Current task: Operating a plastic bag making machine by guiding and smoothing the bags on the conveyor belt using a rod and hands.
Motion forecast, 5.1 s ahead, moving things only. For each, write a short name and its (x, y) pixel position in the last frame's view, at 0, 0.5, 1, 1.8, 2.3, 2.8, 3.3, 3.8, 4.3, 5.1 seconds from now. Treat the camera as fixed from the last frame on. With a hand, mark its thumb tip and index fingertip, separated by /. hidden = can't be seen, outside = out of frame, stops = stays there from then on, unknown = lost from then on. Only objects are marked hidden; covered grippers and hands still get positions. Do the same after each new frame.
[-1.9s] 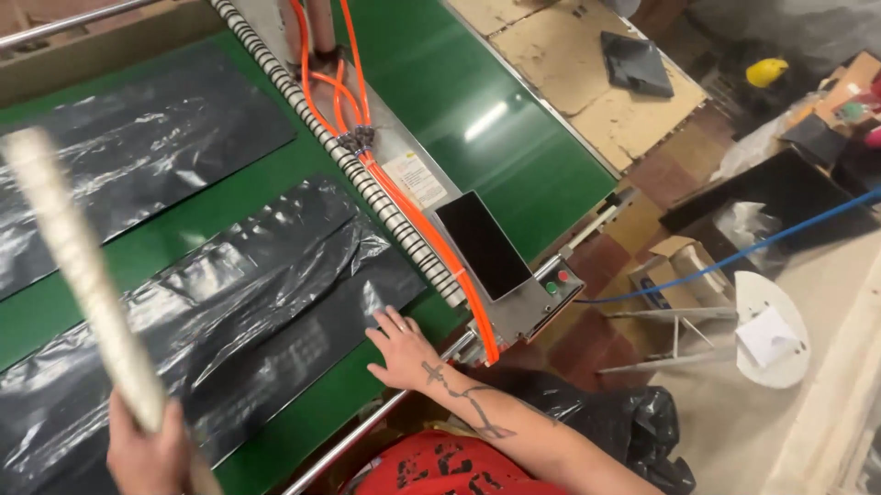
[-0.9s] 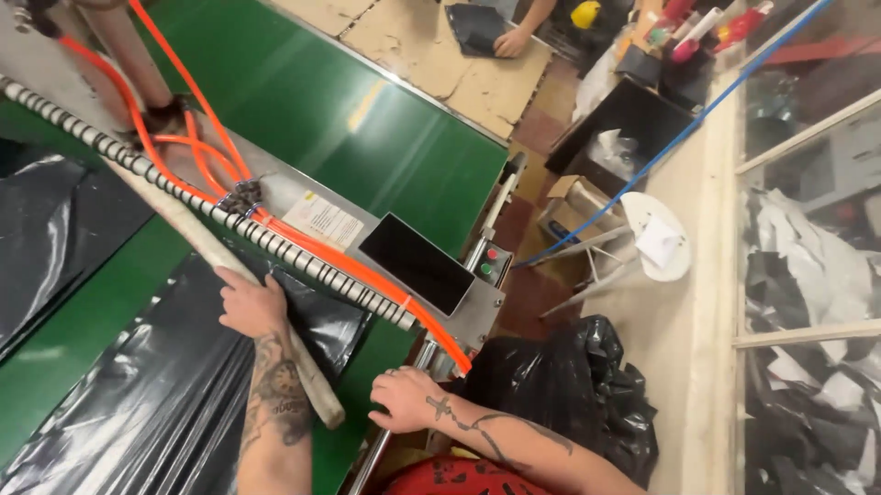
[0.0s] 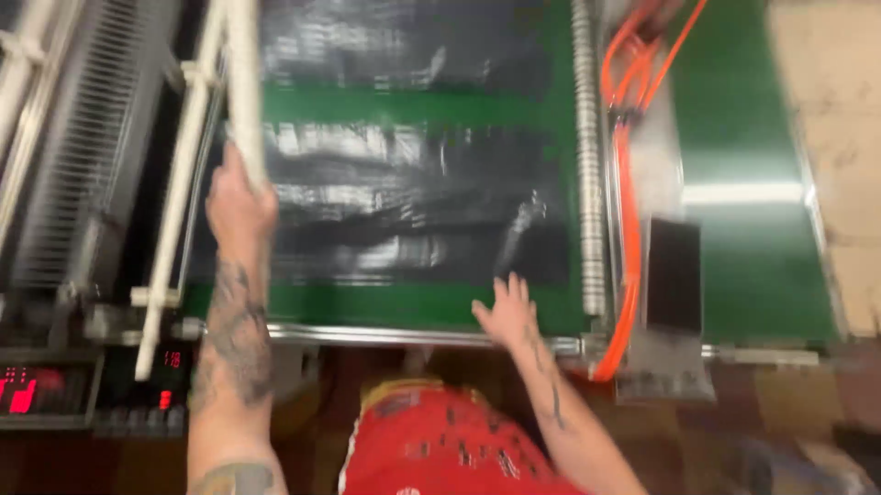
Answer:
long white wrapped rod: (248, 131) (435, 136) (508, 149) (227, 195) (496, 132) (503, 140) (285, 236) (353, 133) (501, 147) (249, 234)
left hand: (266, 186)/(231, 144) (448, 152)/(428, 125) (514, 161)/(503, 143) (253, 228)/(212, 195) (501, 154)/(486, 126) (513, 145)/(501, 128) (300, 290)/(269, 259) (369, 154)/(352, 131) (514, 168)/(491, 132) (281, 284)/(240, 261)
right hand: (474, 306)/(498, 281) (477, 316)/(487, 315) (480, 315)/(490, 314) (470, 307)/(493, 280) (476, 306)/(483, 306) (475, 297)/(486, 298) (473, 296)/(486, 263) (465, 341)/(483, 306) (486, 368)/(502, 354) (475, 348)/(494, 322)

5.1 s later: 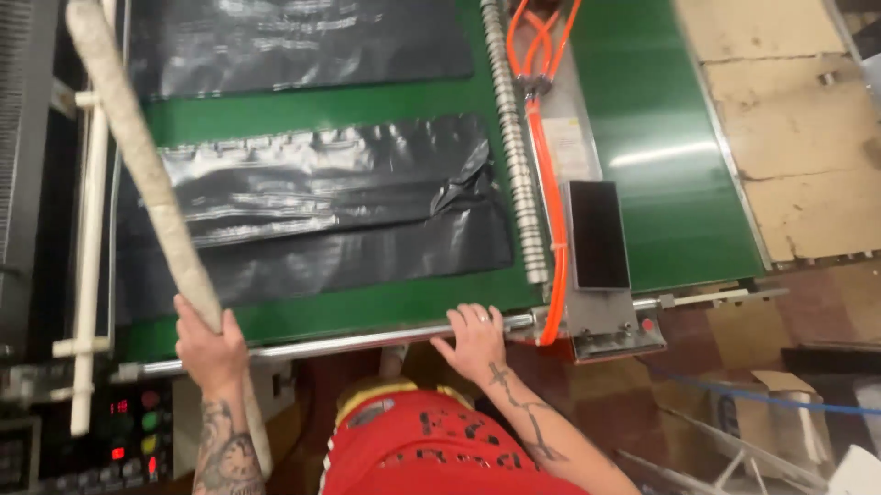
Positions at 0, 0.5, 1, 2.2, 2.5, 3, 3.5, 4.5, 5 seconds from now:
long white wrapped rod: (186, 268) (243, 201) (227, 245) (153, 202) (176, 158) (437, 146) (264, 276) (118, 214) (382, 149)
left hand: (229, 313)/(179, 296) (209, 156)/(232, 153) (205, 184)/(216, 177) (183, 223)/(127, 195) (203, 179)/(161, 153) (445, 139)/(430, 126) (276, 321)/(249, 293) (160, 249)/(107, 223) (393, 172)/(373, 146)
right hand: (435, 343)/(449, 315) (427, 339)/(454, 334) (433, 343)/(459, 338) (414, 310)/(432, 297) (419, 322)/(439, 321) (420, 322)/(439, 320) (416, 315)/(432, 302) (413, 307)/(425, 276) (413, 297)/(423, 283)

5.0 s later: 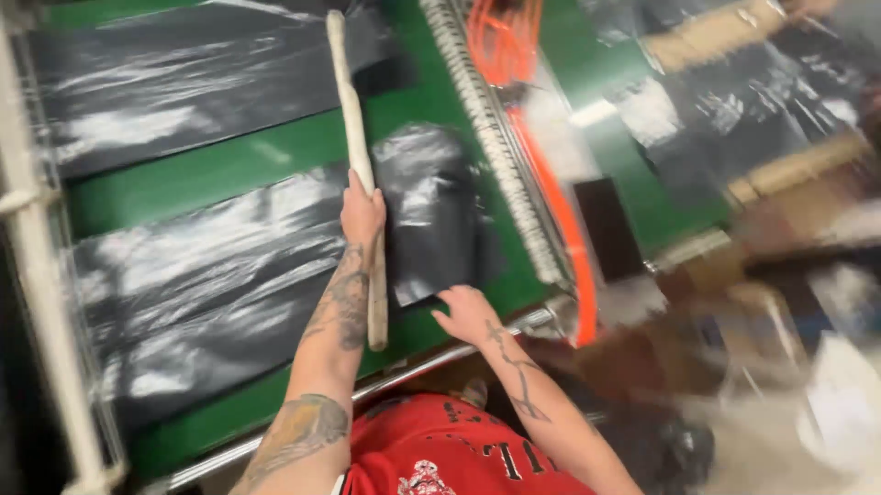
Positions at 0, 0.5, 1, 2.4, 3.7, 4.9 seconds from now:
long white wrapped rod: (361, 172) (347, 201) (166, 380) (243, 342) (378, 166) (264, 197)
left hand: (378, 192)/(351, 171) (357, 200)/(341, 180) (214, 405)/(160, 401) (277, 383)/(236, 369) (386, 166)/(365, 149) (292, 218)/(261, 201)

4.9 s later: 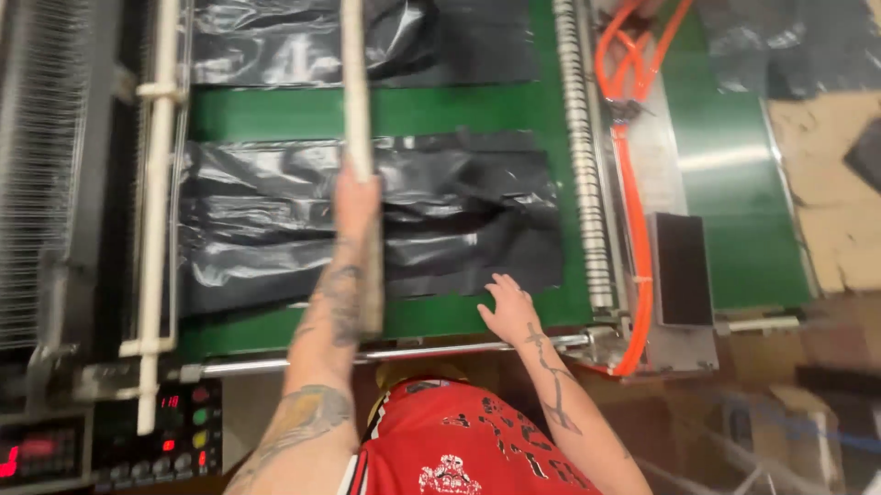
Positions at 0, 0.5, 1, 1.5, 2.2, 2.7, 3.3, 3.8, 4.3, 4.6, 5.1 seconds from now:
long white wrapped rod: (359, 151) (460, 193) (291, 281) (230, 177) (460, 202) (255, 279) (313, 152) (484, 149) (306, 285) (225, 252) (390, 162)
left hand: (377, 177)/(355, 154) (464, 208)/(452, 179) (316, 321)/(282, 301) (253, 205)/(218, 179) (463, 213)/(460, 187) (284, 305)/(246, 290) (325, 177)/(297, 152) (494, 144)/(480, 124) (324, 318)/(295, 298) (244, 278)/(210, 260) (400, 174)/(381, 154)
right hand: (480, 307)/(488, 287) (485, 303)/(489, 295) (478, 305)/(489, 280) (481, 307)/(490, 284) (488, 300)/(490, 293) (476, 296)/(483, 266) (481, 307)/(486, 282) (489, 306)/(492, 299) (487, 283)/(494, 260) (482, 291)/(491, 261) (485, 305)/(493, 283)

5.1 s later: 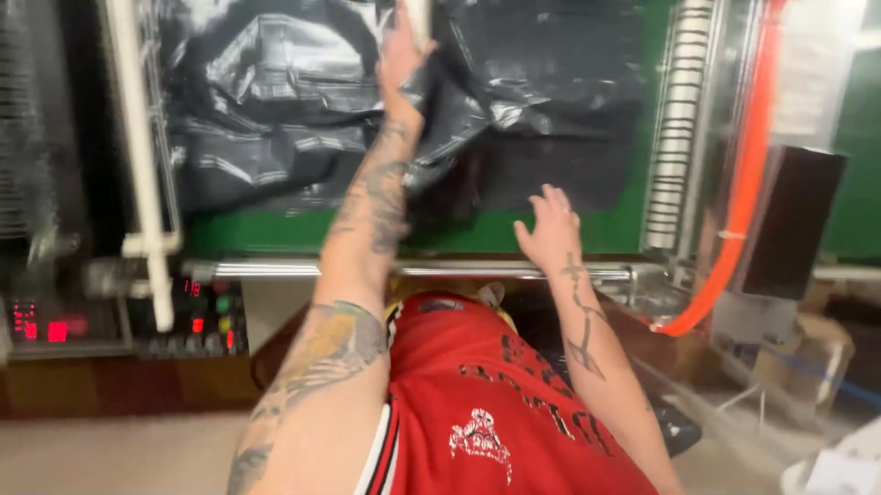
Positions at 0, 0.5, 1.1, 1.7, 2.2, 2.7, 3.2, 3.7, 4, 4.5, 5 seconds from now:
long white wrapped rod: (417, 25) (481, 61) (232, 174) (462, 2) (476, 45) (248, 178) outside (561, 24) (398, 102) (207, 152) (239, 51)
left hand: (430, 44)/(406, 11) (478, 15)/outside (266, 201)/(222, 180) (459, 35)/outside (482, 62)/(465, 20) (288, 219)/(246, 196) (270, 41)/(218, 6) (572, 27)/outside (404, 144)/(383, 99) (253, 199)/(207, 177) (250, 46)/(234, 26)
right hand: (517, 222)/(530, 198) (517, 211)/(528, 202) (508, 213)/(527, 181) (517, 212)/(532, 189) (518, 211)/(515, 205) (519, 203)/(520, 188) (511, 213)/(519, 192) (517, 216)/(521, 201) (519, 207)/(519, 195) (508, 214)/(520, 187) (541, 237)/(536, 247)

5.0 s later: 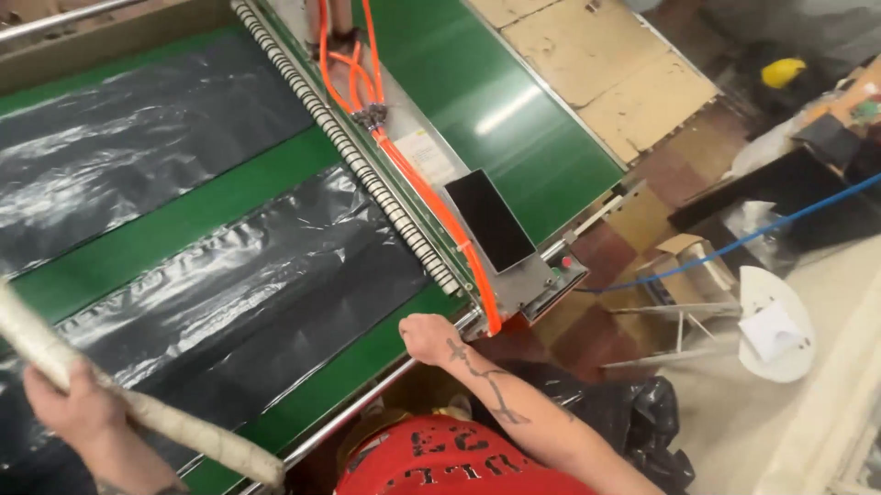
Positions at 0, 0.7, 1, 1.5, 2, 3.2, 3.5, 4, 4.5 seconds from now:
long white wrapped rod: (69, 371) (177, 403) (133, 419) (122, 438) (48, 408) (229, 388) (170, 445) (142, 452) (165, 310)
left hand: (77, 361)/(56, 357) (224, 447)/(172, 437) (202, 454)/(147, 460) (174, 454)/(114, 462) (87, 407)/(40, 422) (249, 415)/(214, 395) (221, 462)/(172, 467) (194, 466)/(142, 473) (186, 307)/(145, 306)
right hand: (407, 332)/(411, 342) (407, 333)/(418, 342) (402, 331)/(414, 339) (396, 329)/(397, 329) (402, 331)/(397, 329) (404, 331)/(398, 328) (401, 331)/(397, 335) (402, 337)/(387, 311) (398, 343)/(388, 315)

